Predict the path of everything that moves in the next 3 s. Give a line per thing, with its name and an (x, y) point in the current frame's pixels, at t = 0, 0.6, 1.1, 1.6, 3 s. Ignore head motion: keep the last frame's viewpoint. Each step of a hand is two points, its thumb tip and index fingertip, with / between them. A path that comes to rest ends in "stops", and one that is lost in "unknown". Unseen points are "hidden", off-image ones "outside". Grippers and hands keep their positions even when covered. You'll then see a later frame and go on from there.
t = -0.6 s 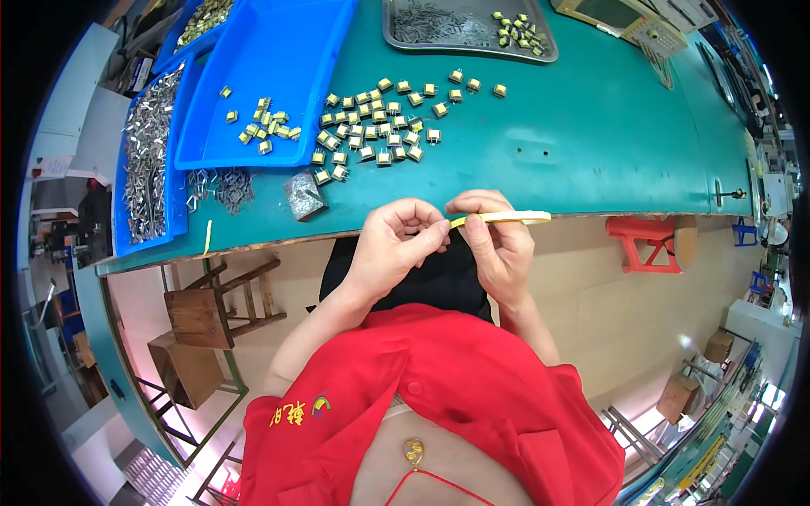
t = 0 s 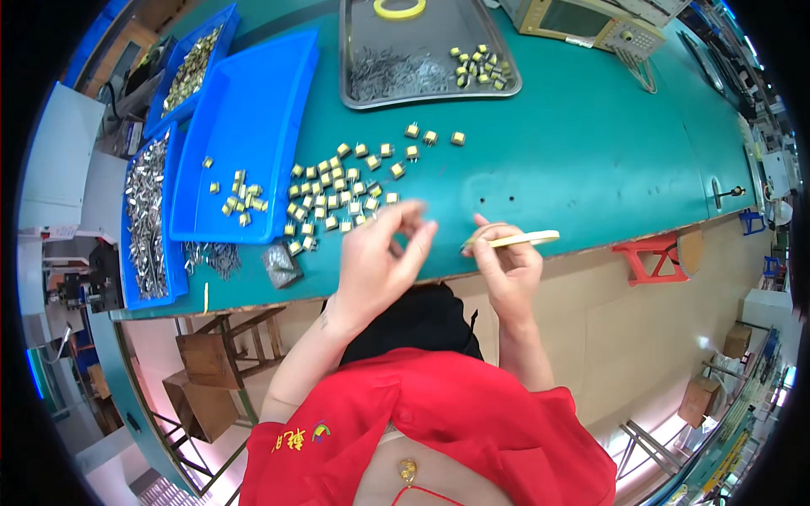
yellow tape roll: (524, 238) (538, 224) (534, 227) (509, 238) hidden
small yellow and black transformer: (458, 138) (451, 147) (437, 221) (419, 249) (381, 285)
left hand: (431, 232)/(429, 216) (451, 157)/(452, 142) (433, 229)/(439, 215) (411, 261)/(424, 237) (369, 298)/(373, 279)
right hand: (477, 242)/(479, 239) (502, 221)/(500, 219) (498, 226)/(495, 226) (470, 248)/(470, 248) unknown

